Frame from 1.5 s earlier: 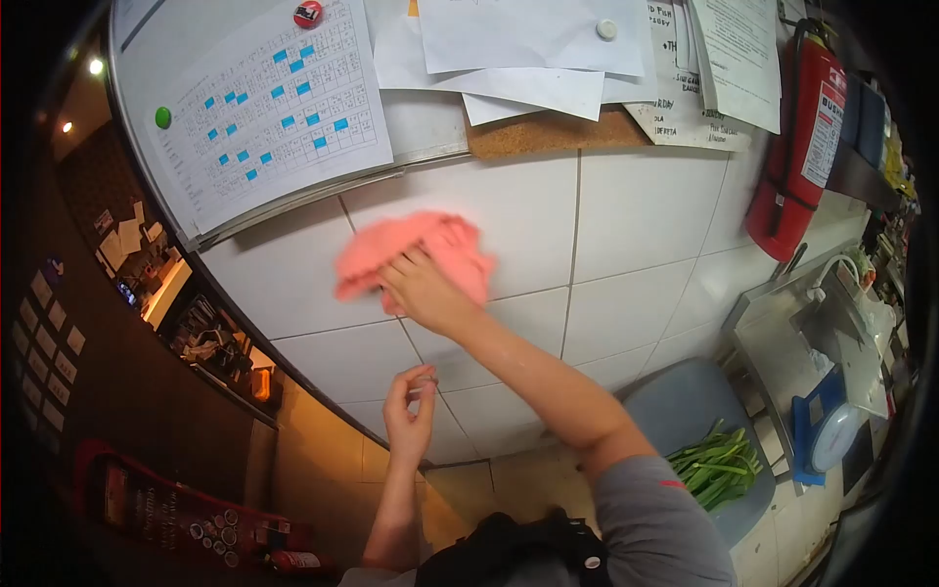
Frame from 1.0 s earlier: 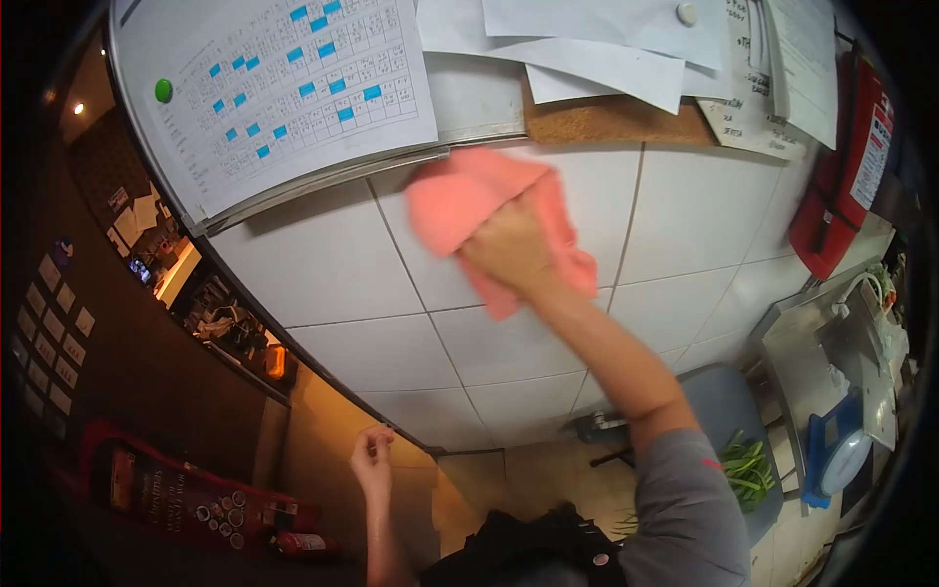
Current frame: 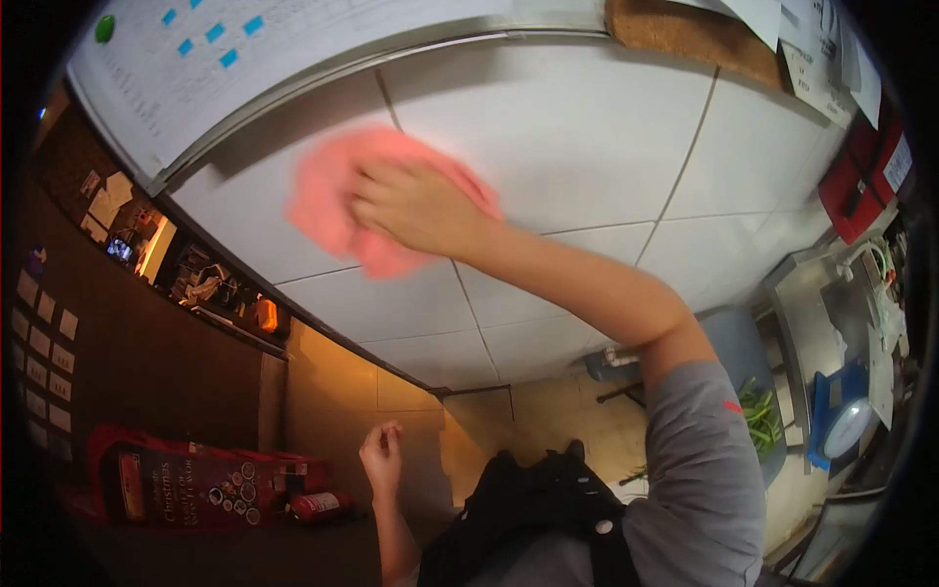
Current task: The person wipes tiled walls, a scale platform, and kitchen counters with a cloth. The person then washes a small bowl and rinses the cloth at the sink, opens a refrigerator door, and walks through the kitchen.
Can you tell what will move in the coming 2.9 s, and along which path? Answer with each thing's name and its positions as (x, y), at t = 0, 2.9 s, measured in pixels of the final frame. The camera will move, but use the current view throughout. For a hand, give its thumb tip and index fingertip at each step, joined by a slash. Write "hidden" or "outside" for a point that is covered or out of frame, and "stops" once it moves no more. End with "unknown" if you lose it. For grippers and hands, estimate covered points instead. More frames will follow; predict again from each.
pink cloth: (384, 198) (632, 342)
left hand: (391, 425)/(396, 426) (498, 269)/(466, 229)
right hand: (369, 224)/(367, 205) (649, 341)/(641, 339)

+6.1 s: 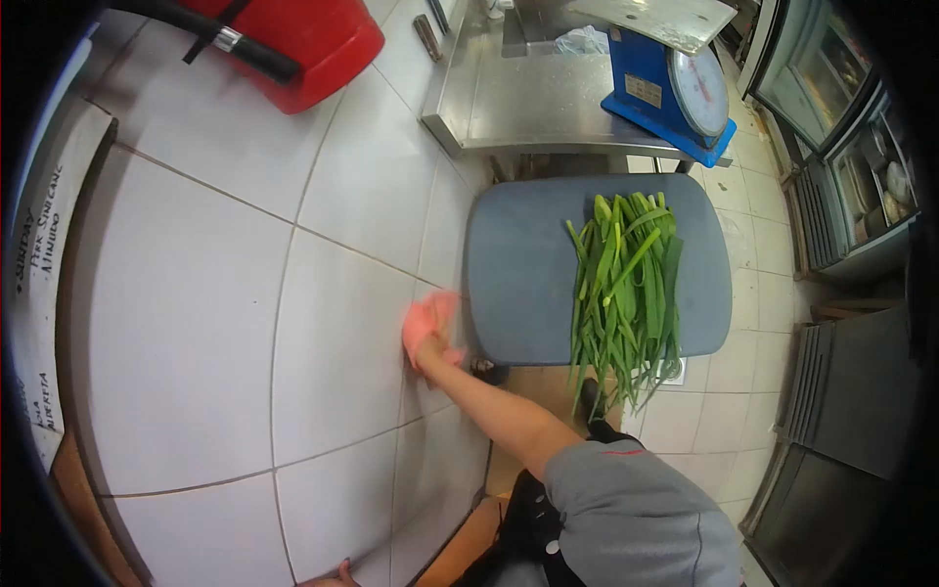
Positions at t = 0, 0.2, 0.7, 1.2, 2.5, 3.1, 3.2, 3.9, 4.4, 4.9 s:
pink cloth: (430, 326) (446, 343) (474, 291) (280, 203) (337, 165) (262, 162) (314, 203) (174, 144) (249, 159) (239, 398)
left hand: (346, 559)/outside (347, 561)/outside (338, 557)/outside (346, 549)/(290, 582) (343, 540)/outside (344, 539)/outside (345, 538)/outside (342, 535)/outside (331, 537)/outside (332, 536)/outside
right hand: (459, 342)/(456, 310) (442, 321)/(450, 316) (467, 311)/(465, 296) (276, 220)/(272, 176) (334, 136)/(319, 114) (240, 142)/(225, 101) (291, 186)/(285, 146) (157, 111)/(149, 69) (221, 137)/(208, 91) (257, 425)/(223, 419)

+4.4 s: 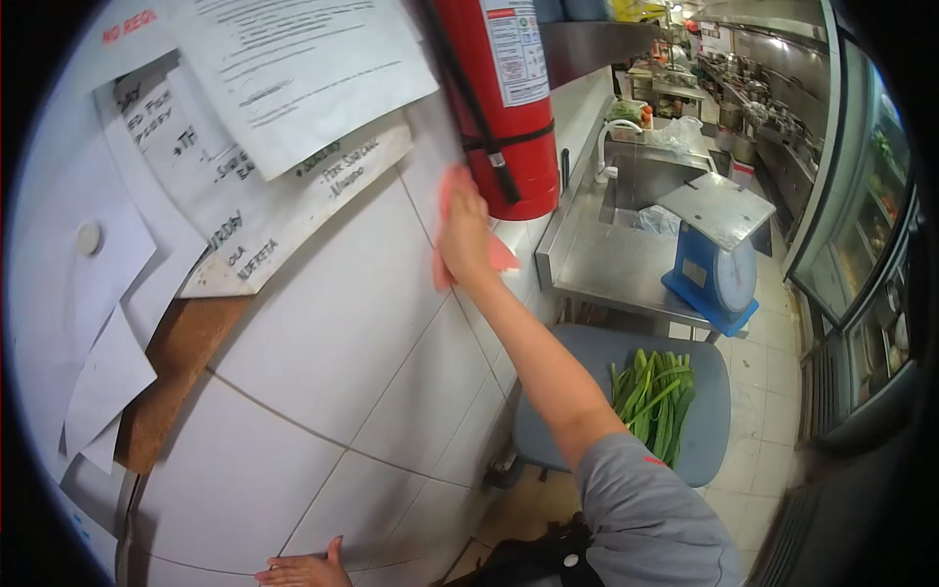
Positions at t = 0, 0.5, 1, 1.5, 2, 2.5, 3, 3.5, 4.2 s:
pink cloth: (464, 235) (364, 379) (412, 373) (410, 289) (345, 305) (313, 363) (266, 419) (299, 365) (349, 366)
left hand: (332, 535)/(264, 561) (337, 533)/(267, 562) (336, 532)/(264, 559) (334, 534)/(265, 562) (330, 537)/(265, 557) (267, 581)/outside unknown
right hand: (453, 210)/(454, 174) (361, 406)/(341, 387) (402, 374)/(401, 348) (401, 298)/(397, 275) (321, 317)/(315, 303) (265, 389)/(252, 364) (254, 408)/(220, 387) (283, 369)/(256, 336) (344, 356)/(336, 333)

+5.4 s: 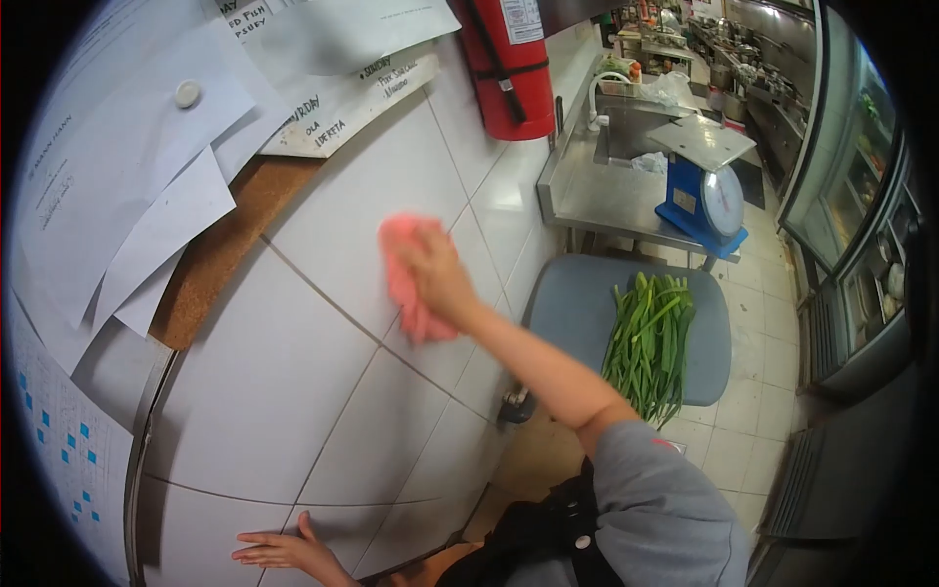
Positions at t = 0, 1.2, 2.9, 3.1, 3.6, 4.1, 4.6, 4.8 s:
pink cloth: (415, 276) (319, 410) hidden (506, 377) (511, 372) (507, 353) (477, 409) (568, 427)
right hand: (420, 244)/(410, 214) (335, 414)/(321, 399) unknown

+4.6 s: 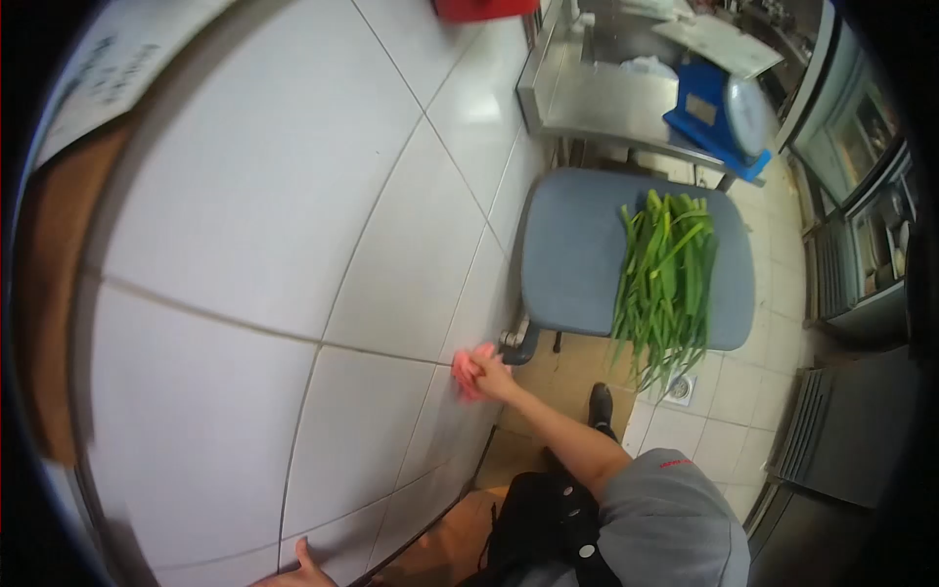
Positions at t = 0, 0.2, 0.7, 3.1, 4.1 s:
pink cloth: (471, 371) (579, 381) hidden (512, 229) (458, 323)
left hand: (293, 539)/(242, 581) outside/(286, 586) unknown
right hand: (473, 371)/(470, 345) (549, 403)/(542, 396) (663, 511)/(665, 508) (540, 243)/(532, 217) (450, 317)/(459, 306)

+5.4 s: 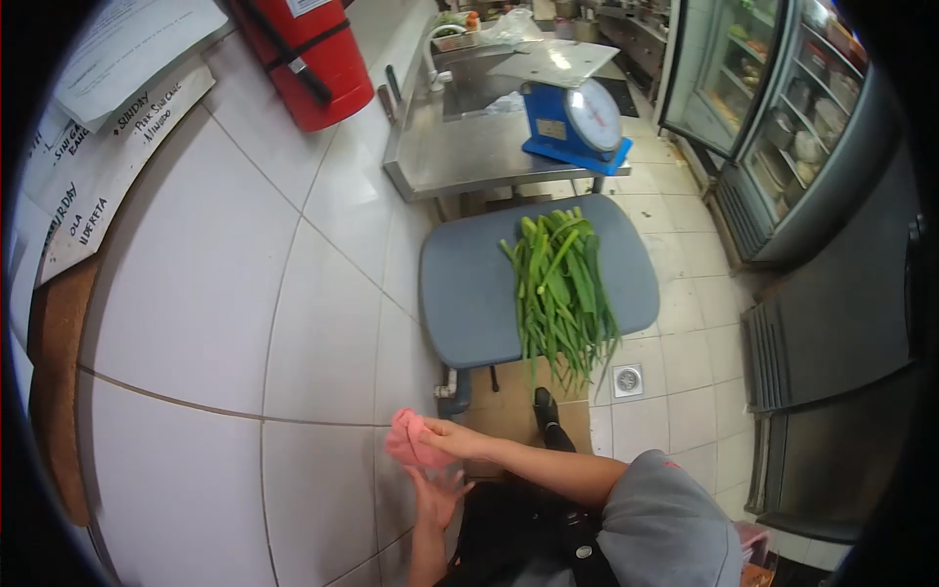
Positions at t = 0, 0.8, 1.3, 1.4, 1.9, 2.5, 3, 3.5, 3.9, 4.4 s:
pink cloth: (415, 440) (612, 328) (601, 263) (591, 267) (528, 252) (538, 237) (587, 213) (629, 273) (654, 380) (753, 413)
bunch of green onions: (562, 293) (562, 293) (555, 290) (548, 290) (482, 296) stops
left hand: (412, 461)/(428, 454) (541, 366)/(539, 351) (533, 256)/(513, 262) (535, 252)/(515, 257) (468, 259)/(454, 262) (566, 328)/(567, 303) (561, 339)/(561, 309) (560, 347)/(561, 314) (591, 362)/(596, 331) (647, 350)/(641, 333)
right hand: (418, 433)/(409, 424) (606, 318)/(607, 308) (599, 251)/(595, 242) (583, 257)/(579, 253) (528, 241)/(526, 233) (555, 252)/(543, 247) (601, 221)/(591, 213) (641, 289)/(629, 273) (652, 363)/(641, 358) (751, 389)/(753, 399)

